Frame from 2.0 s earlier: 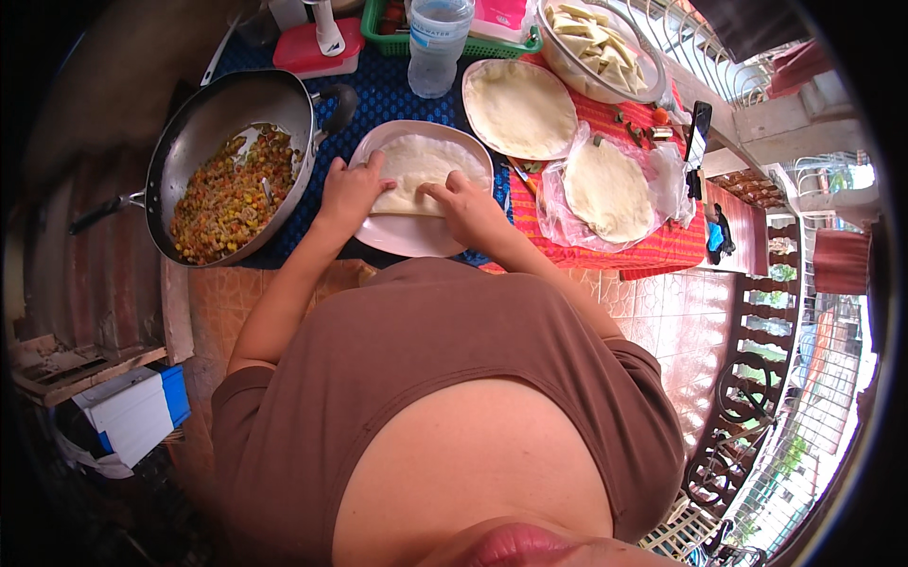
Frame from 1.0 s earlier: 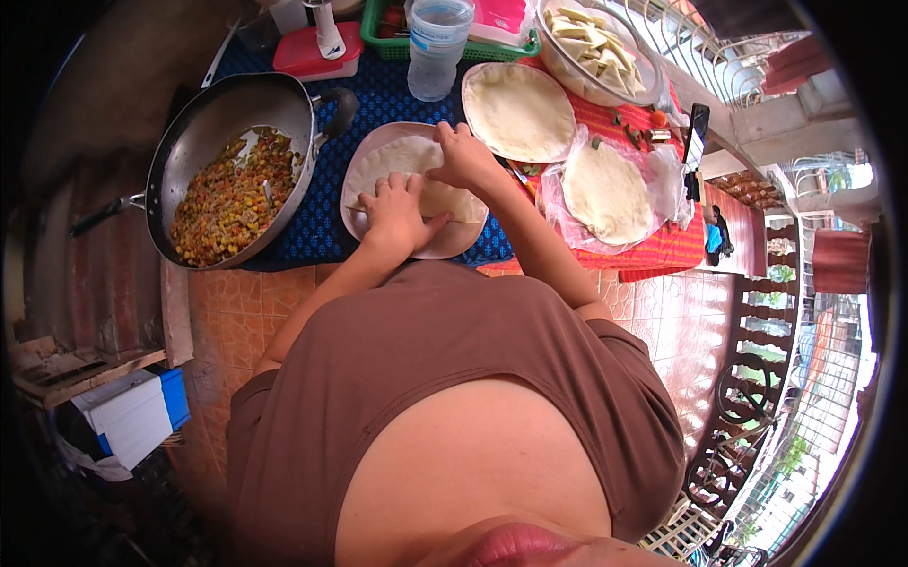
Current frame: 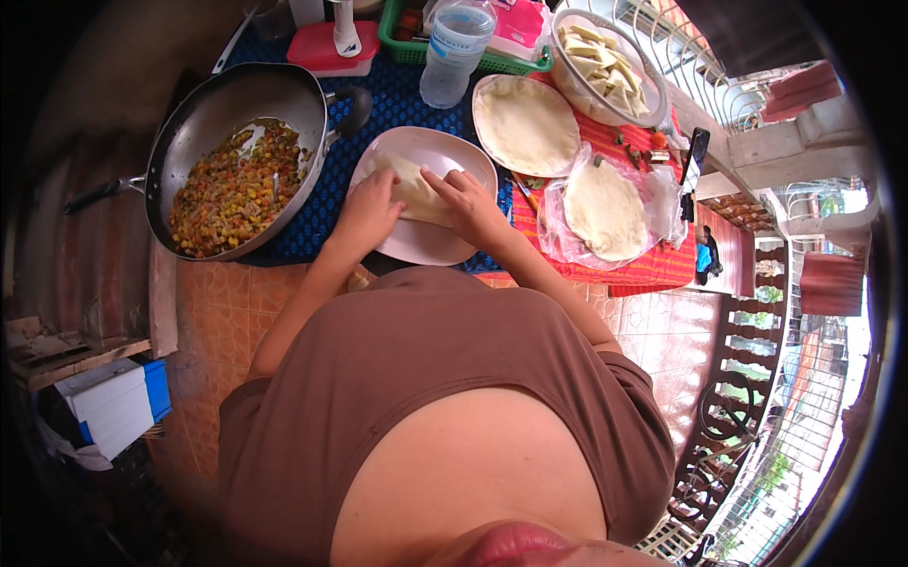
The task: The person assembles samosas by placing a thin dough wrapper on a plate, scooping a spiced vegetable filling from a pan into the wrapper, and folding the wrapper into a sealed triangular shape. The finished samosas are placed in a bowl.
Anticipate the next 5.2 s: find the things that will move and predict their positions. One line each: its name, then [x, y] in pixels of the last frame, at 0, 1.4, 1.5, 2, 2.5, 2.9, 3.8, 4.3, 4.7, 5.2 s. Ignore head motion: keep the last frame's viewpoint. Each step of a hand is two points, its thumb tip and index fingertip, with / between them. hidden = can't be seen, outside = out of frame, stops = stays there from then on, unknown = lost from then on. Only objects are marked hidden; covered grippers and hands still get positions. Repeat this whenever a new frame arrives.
thin samosa dough wrapper: [414, 191] [424, 199] [424, 198] [435, 203] [505, 172] [512, 172] [437, 162] [307, 147] [208, 152] [184, 160]
left hand: [402, 204]/[399, 175] [428, 223]/[442, 199] [433, 226]/[445, 201] [446, 195]/[452, 187] [464, 149]/[480, 145] [466, 165]/[486, 154] [409, 159]/[428, 131] [253, 158]/[291, 112] [171, 170]/[203, 123] [140, 171]/[169, 138]
right hand: [448, 206]/[424, 177] [484, 198]/[468, 188] [481, 196]/[470, 186] [463, 204]/[468, 197] [529, 198]/[506, 175] [503, 184]/[486, 165] [457, 183]/[436, 175] [324, 159]/[303, 151] [239, 165]/[213, 161] [226, 130]/[194, 123]

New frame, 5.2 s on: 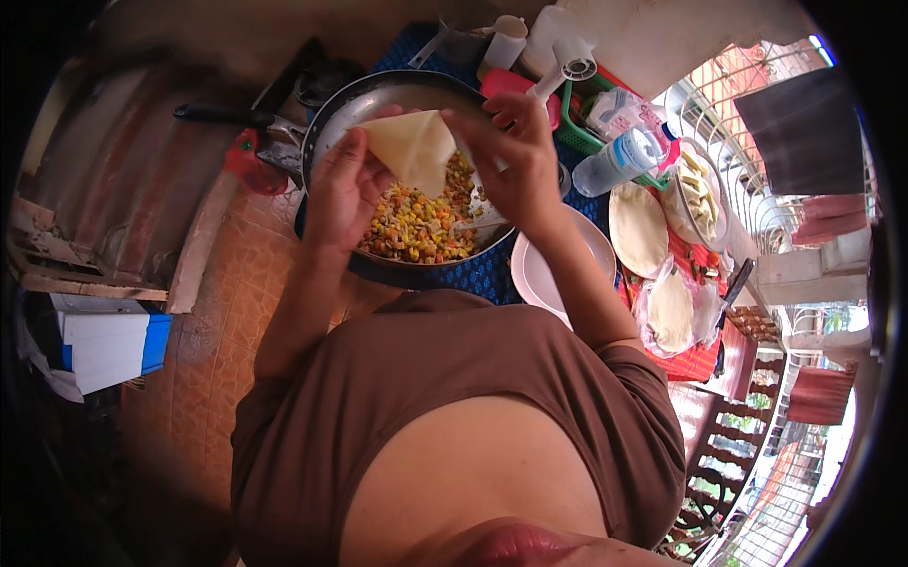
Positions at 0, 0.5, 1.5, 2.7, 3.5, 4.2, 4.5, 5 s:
thin samosa dough wrapper: [411, 147] [345, 121] [334, 125] [419, 146] [365, 134] [423, 158] [439, 155] [441, 169]
metal spoon: [472, 224] [470, 228] [411, 188] [438, 106] [463, 192] [435, 141] [442, 128] [445, 135]
left hand: [351, 126]/[393, 111] [274, 115]/[309, 94] [270, 133]/[297, 111] [356, 149]/[376, 134] [304, 146]/[329, 127] [379, 162]/[401, 148] [382, 155]/[405, 141] [390, 145]/[413, 141]
right hand: [477, 148]/[456, 122] [493, 227]/[495, 218] [431, 182]/[413, 182] [497, 120]/[472, 105] [491, 187]/[479, 187] [470, 161]/[461, 145] [497, 153]/[474, 124] [507, 142]/[476, 128]

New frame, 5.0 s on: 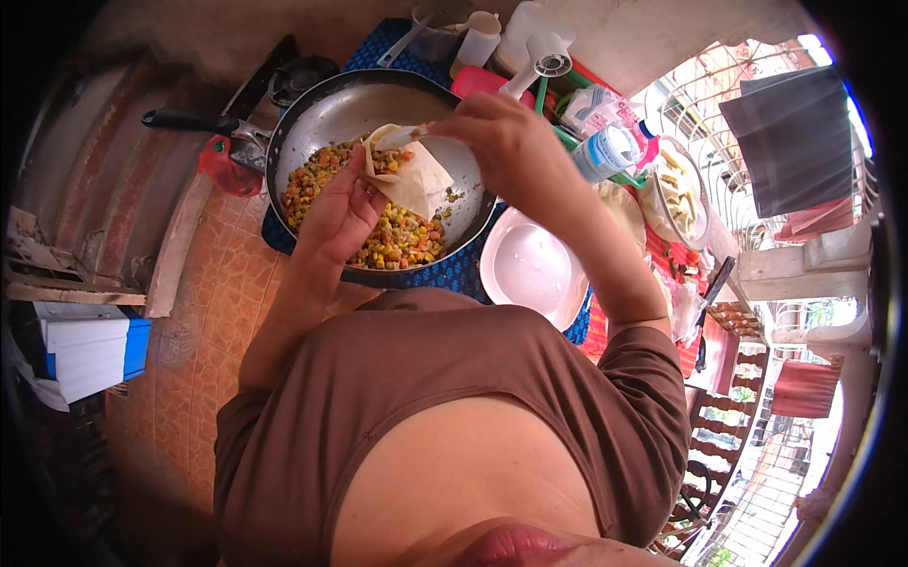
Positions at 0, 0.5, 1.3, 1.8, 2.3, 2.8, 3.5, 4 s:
thin samosa dough wrapper: [406, 170] [406, 183] [383, 179] [377, 180] [383, 179] [385, 184] [481, 208] [550, 286]
metal spoon: [404, 136] [422, 155] [401, 144] [409, 147] [411, 158] [417, 147] [447, 190] [463, 214]
left hand: [354, 147]/[378, 142] [383, 156]/[395, 146] [356, 159]/[359, 143] [352, 159]/[355, 143] [356, 156]/[362, 143] [369, 166]/[365, 144] [460, 182]/[467, 145] [562, 280]/[553, 245]
right hand: [471, 141]/[437, 128] [458, 139]/[441, 140] [465, 145]/[427, 135] [470, 140]/[435, 134] [470, 149]/[438, 142] [472, 131]/[449, 131] [543, 203]/[528, 189] [575, 267]/[553, 270]

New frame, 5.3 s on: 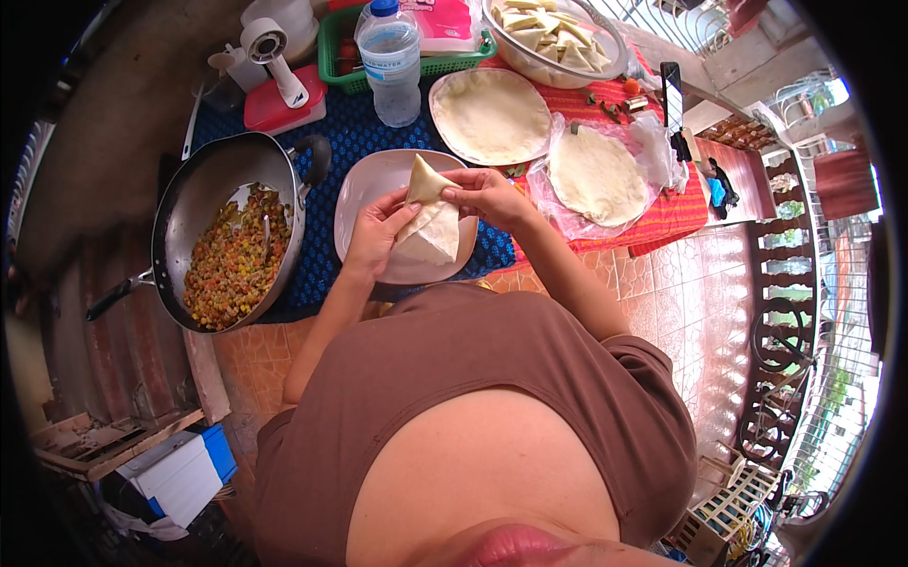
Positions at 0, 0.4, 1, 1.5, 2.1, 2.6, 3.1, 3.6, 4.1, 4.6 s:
thin samosa dough wrapper: [430, 207] [440, 214] [445, 194] [444, 203] [441, 193] [450, 191] [431, 196] [421, 199] [426, 206] [435, 196]
left hand: [415, 207]/[418, 189] [418, 212]/[424, 193] [423, 214]/[426, 178] [431, 221]/[437, 193] [437, 203]/[430, 189] [446, 207]/[439, 199] [413, 186]/[431, 178] [415, 190]/[423, 182] [415, 190]/[416, 172] [432, 190]/[404, 151]
right hand: [447, 192]/[432, 178] [455, 187]/[440, 176] [459, 202]/[450, 137] [452, 215]/[443, 161] [428, 196]/[438, 177] [423, 190]/[437, 182] [441, 199]/[434, 177] [435, 194]/[440, 160] [437, 193]/[445, 152] [450, 182]/[427, 163]

